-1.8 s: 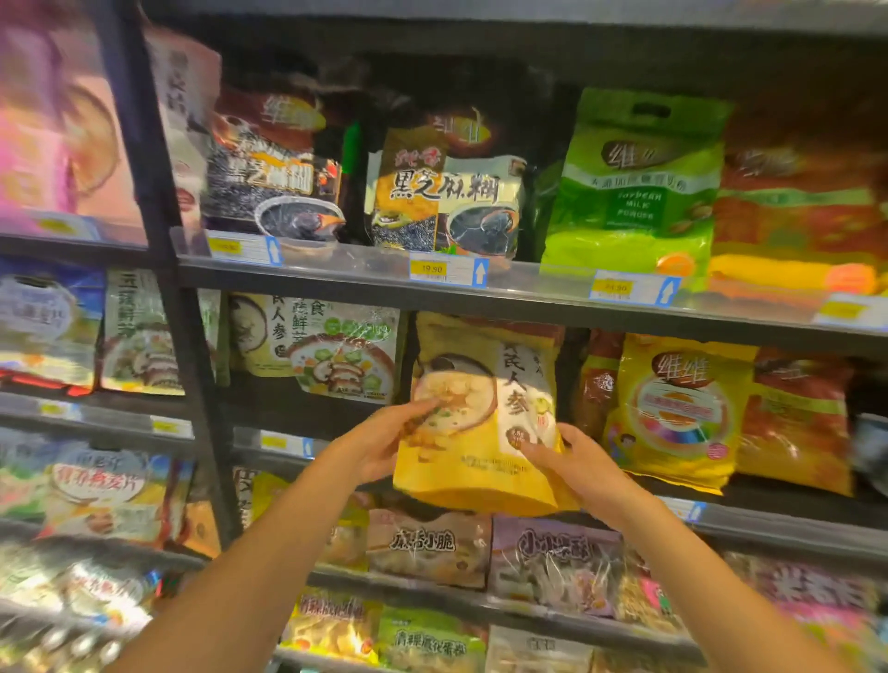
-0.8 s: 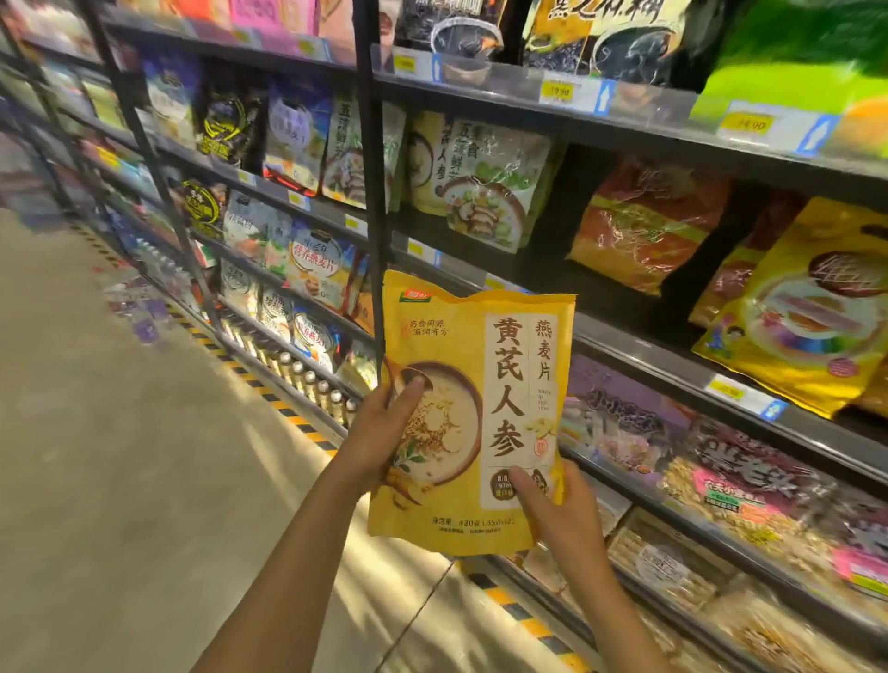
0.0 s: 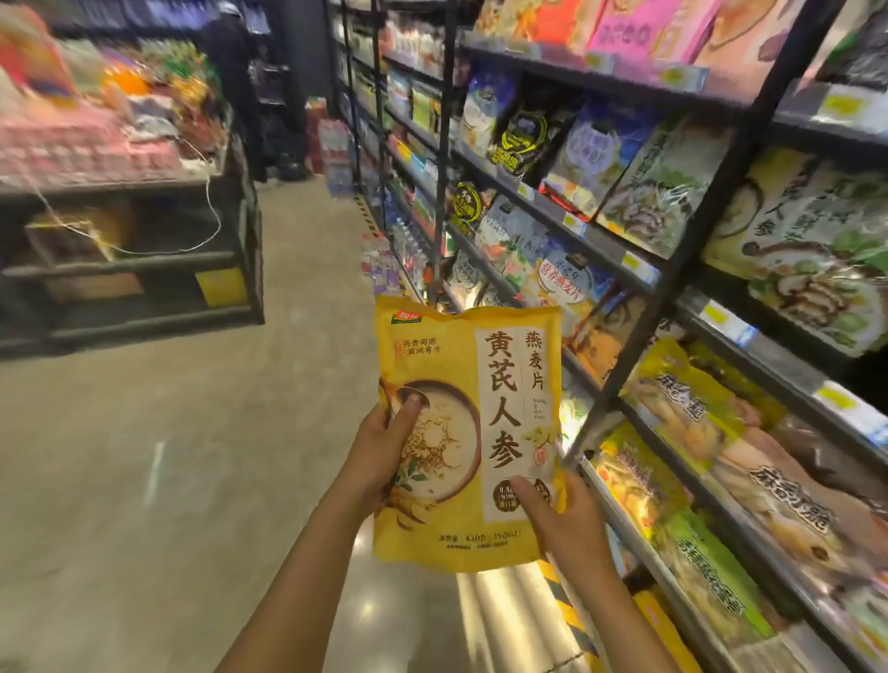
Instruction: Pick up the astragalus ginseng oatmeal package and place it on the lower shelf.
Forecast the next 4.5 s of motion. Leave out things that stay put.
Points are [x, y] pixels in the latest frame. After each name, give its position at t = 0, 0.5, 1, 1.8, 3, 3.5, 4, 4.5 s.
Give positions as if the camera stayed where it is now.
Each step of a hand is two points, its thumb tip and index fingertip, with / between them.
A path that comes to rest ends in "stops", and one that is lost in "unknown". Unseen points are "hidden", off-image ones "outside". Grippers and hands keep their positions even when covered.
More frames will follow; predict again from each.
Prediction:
yellow astragalus ginseng oatmeal bag: [468, 433] [344, 328] [363, 250] [535, 214] [699, 220] [724, 225] [732, 233] [744, 232]
left hand: [408, 388]/[420, 392] [303, 324]/[306, 311] [342, 253]/[339, 244] [513, 218]/[517, 208] [669, 211]/[654, 209] [682, 227]/[663, 238] [641, 228]/[630, 230] [630, 227]/[640, 219]
right hand: [503, 473]/[519, 455] [384, 352]/[395, 352] [393, 260]/[403, 265] [545, 215]/[561, 236] [704, 234]/[721, 257] [667, 240]/[715, 258] [676, 245]/[706, 270] [688, 246]/[761, 239]

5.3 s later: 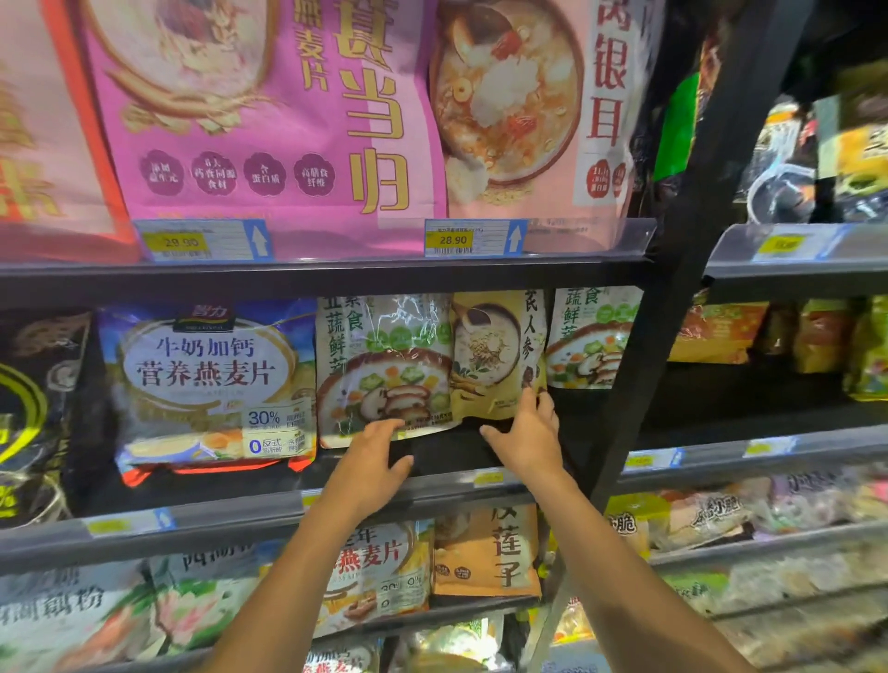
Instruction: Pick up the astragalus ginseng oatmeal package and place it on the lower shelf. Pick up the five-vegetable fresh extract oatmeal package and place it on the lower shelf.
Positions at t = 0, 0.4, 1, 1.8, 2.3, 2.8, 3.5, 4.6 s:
white and green five-vegetable oatmeal bag: [590, 336] [590, 336] [590, 336] [590, 336] [590, 336] [614, 360] [687, 373] [796, 486]
left hand: [411, 454]/[402, 419] [449, 482]/[433, 432] [713, 559]/[671, 481] [733, 415]/[691, 376] [653, 405]/[616, 371] [640, 394]/[587, 358] [686, 389]/[662, 374] [842, 520]/[794, 504]
right hand: [485, 424]/[529, 389] [499, 474]/[518, 425] [751, 559]/[748, 486] [792, 427]/[792, 378] [669, 376]/[666, 354] [688, 376]/[688, 378] [779, 394]/[767, 387] outside

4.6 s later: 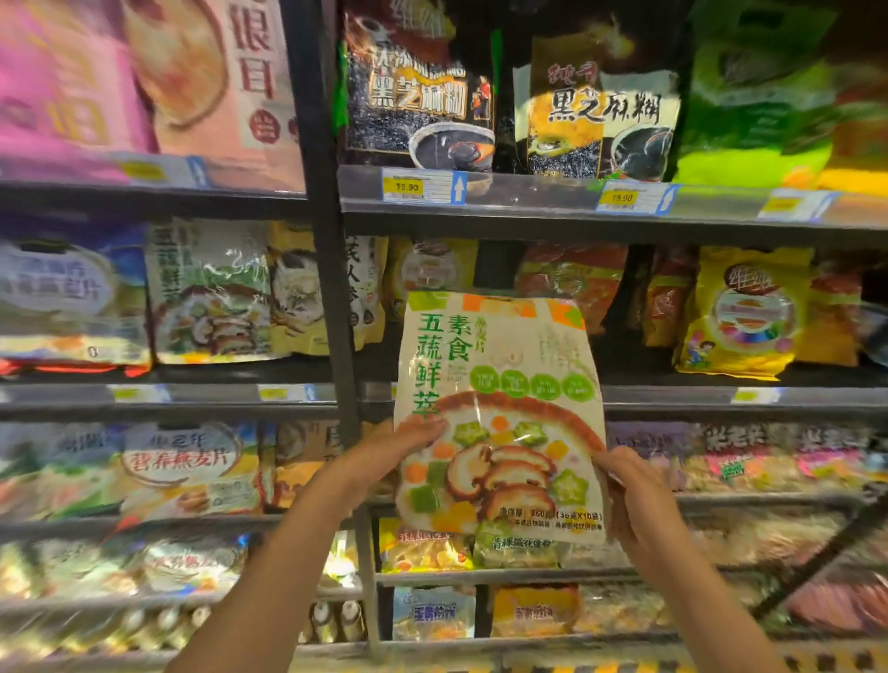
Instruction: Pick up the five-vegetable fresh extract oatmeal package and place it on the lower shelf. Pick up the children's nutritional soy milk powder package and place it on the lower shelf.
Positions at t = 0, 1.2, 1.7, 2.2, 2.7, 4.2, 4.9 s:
white and green five-vegetable oatmeal bag: [499, 413] [126, 357] [194, 304] [216, 311] [217, 310] [233, 313] [233, 313]
left hand: [447, 419]/[449, 414] [24, 399]/[11, 360] [119, 335]/[93, 284] [170, 353]/[129, 332] [178, 348]/[132, 331] [178, 380]/[177, 359] [255, 476]/[267, 452]
right hand: [595, 457]/[603, 476] [150, 413]/[199, 378] [211, 331]/[259, 301] [222, 362]/[256, 337] [251, 339]/[274, 337] [255, 364]/[278, 340] [321, 477]/[338, 454]

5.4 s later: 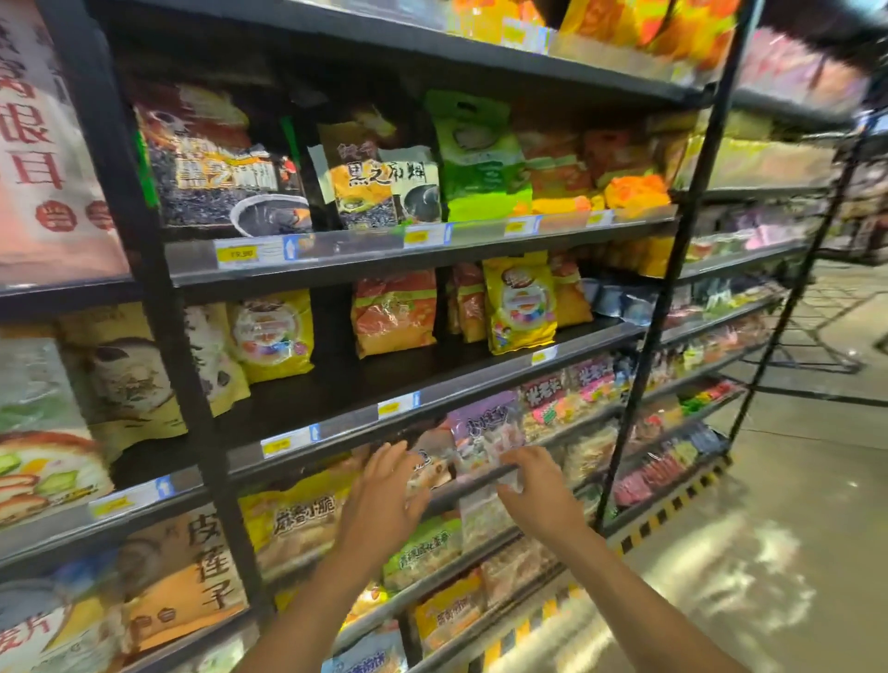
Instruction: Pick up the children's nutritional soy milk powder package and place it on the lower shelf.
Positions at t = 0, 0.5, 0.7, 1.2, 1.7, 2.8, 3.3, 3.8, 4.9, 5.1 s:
yellow children's soy milk powder bag: [520, 301] [520, 301] [520, 301] [520, 301] [520, 306] [579, 317] [590, 372] [583, 430] [490, 489] [463, 478]
left hand: [426, 484]/[422, 447] [542, 413]/[530, 378] [547, 383]/[534, 354] [532, 351]/[519, 329] [530, 348]/[510, 331] [546, 332]/[564, 345] [566, 384]/[555, 385] [564, 440]/[547, 445] [456, 519]/[431, 518] [426, 499]/[398, 500]
right hand: [498, 483]/[500, 459] [598, 413]/[607, 384] [598, 383]/[607, 360] [568, 341]/[576, 323] [549, 332]/[562, 329] [607, 312]/[596, 326] [635, 375]/[603, 377] [610, 430]/[580, 444] [517, 492]/[490, 487] [495, 479]/[467, 474]

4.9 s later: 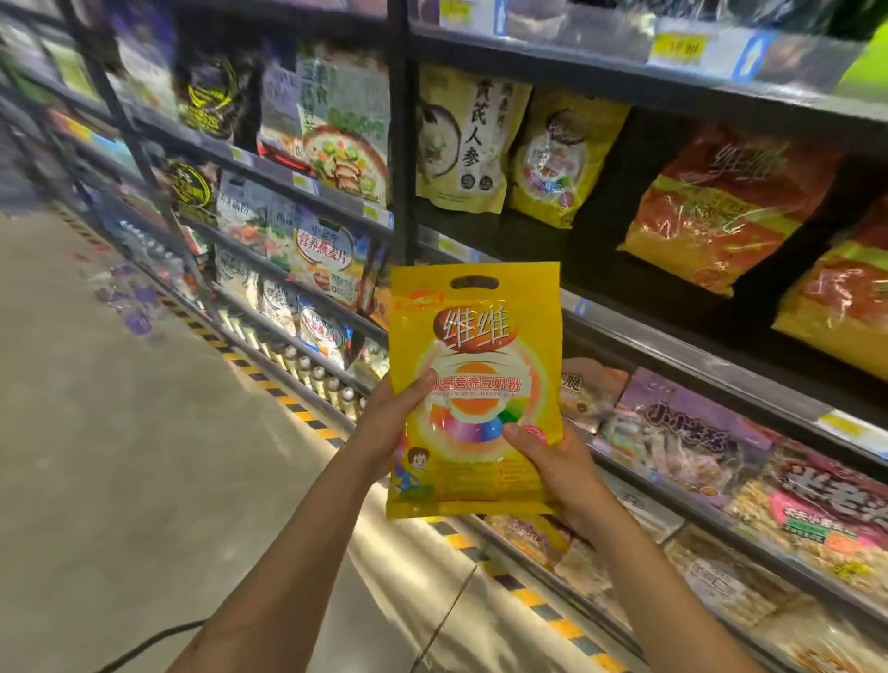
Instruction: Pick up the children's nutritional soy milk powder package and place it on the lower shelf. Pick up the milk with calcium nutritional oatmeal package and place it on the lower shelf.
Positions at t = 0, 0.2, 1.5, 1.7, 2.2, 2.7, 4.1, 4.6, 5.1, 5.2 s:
yellow children's soy milk powder bag: [475, 389] [455, 349] [548, 183] [550, 185] [549, 188] [548, 187] [455, 140] hidden hidden hidden
left hand: [431, 374]/[431, 361] [419, 331]/[420, 321] [517, 208]/[500, 182] [519, 210]/[503, 185] [520, 205]/[509, 188] [520, 202]/[514, 194] [273, 210]/[268, 164] [102, 170]/[77, 126] [60, 121]/[33, 84] [62, 117]/[35, 82]
right hand: [501, 427]/[506, 407] [489, 388]/[494, 372] [556, 233]/[569, 210] [556, 232]/[571, 210] [555, 221]/[574, 213] [556, 223]/[581, 214] [329, 215]/[338, 179] [172, 163]/[176, 122] [122, 118]/[129, 89] [122, 116]/[130, 89]

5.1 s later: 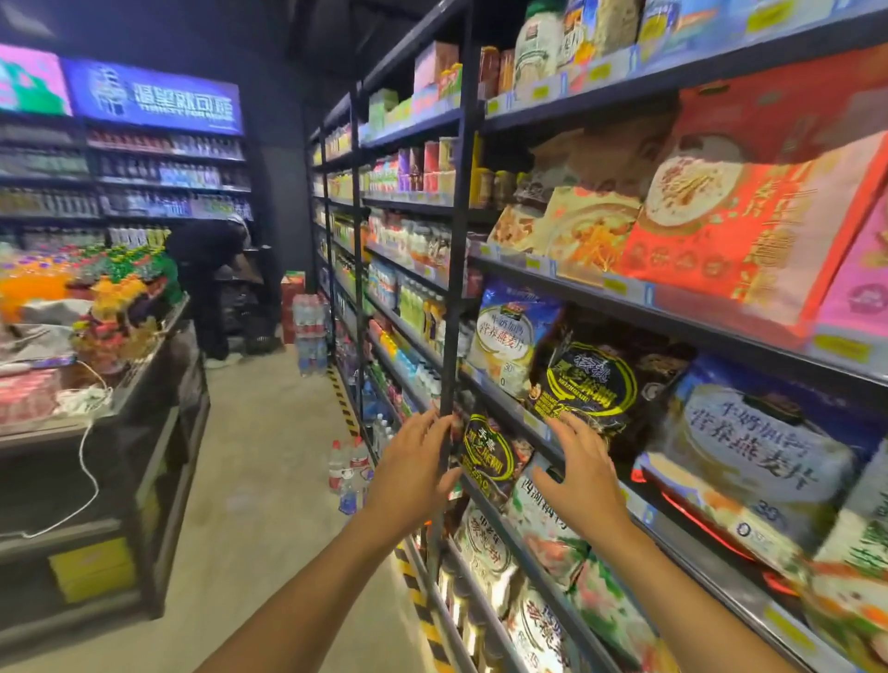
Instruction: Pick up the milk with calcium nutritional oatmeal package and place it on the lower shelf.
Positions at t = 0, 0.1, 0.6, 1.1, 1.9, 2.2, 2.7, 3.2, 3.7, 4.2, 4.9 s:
blue milk calcium oatmeal bag: [509, 337] [509, 337] [509, 337] [509, 338] [518, 347] [521, 348] [523, 346] [514, 342] [501, 332] [489, 364] [514, 433]
left hand: [464, 466]/[450, 413] [457, 446]/[444, 398] [443, 373]/[440, 343] [471, 328]/[470, 325] [490, 315]/[484, 321] [496, 314]/[495, 326] [500, 302]/[496, 317] [497, 294]/[492, 310] [484, 284]/[485, 298] [457, 326]/[469, 338] [485, 387]/[500, 398]
right hand: [533, 467]/[548, 422] [523, 450]/[537, 411] [489, 385]/[511, 366] [511, 372]/[531, 363] [529, 358]/[533, 365] [539, 365]/[540, 374] [544, 369]/[546, 368] [538, 365]/[543, 361] [521, 327]/[523, 339] [483, 374]/[502, 380] [493, 454]/[525, 464]

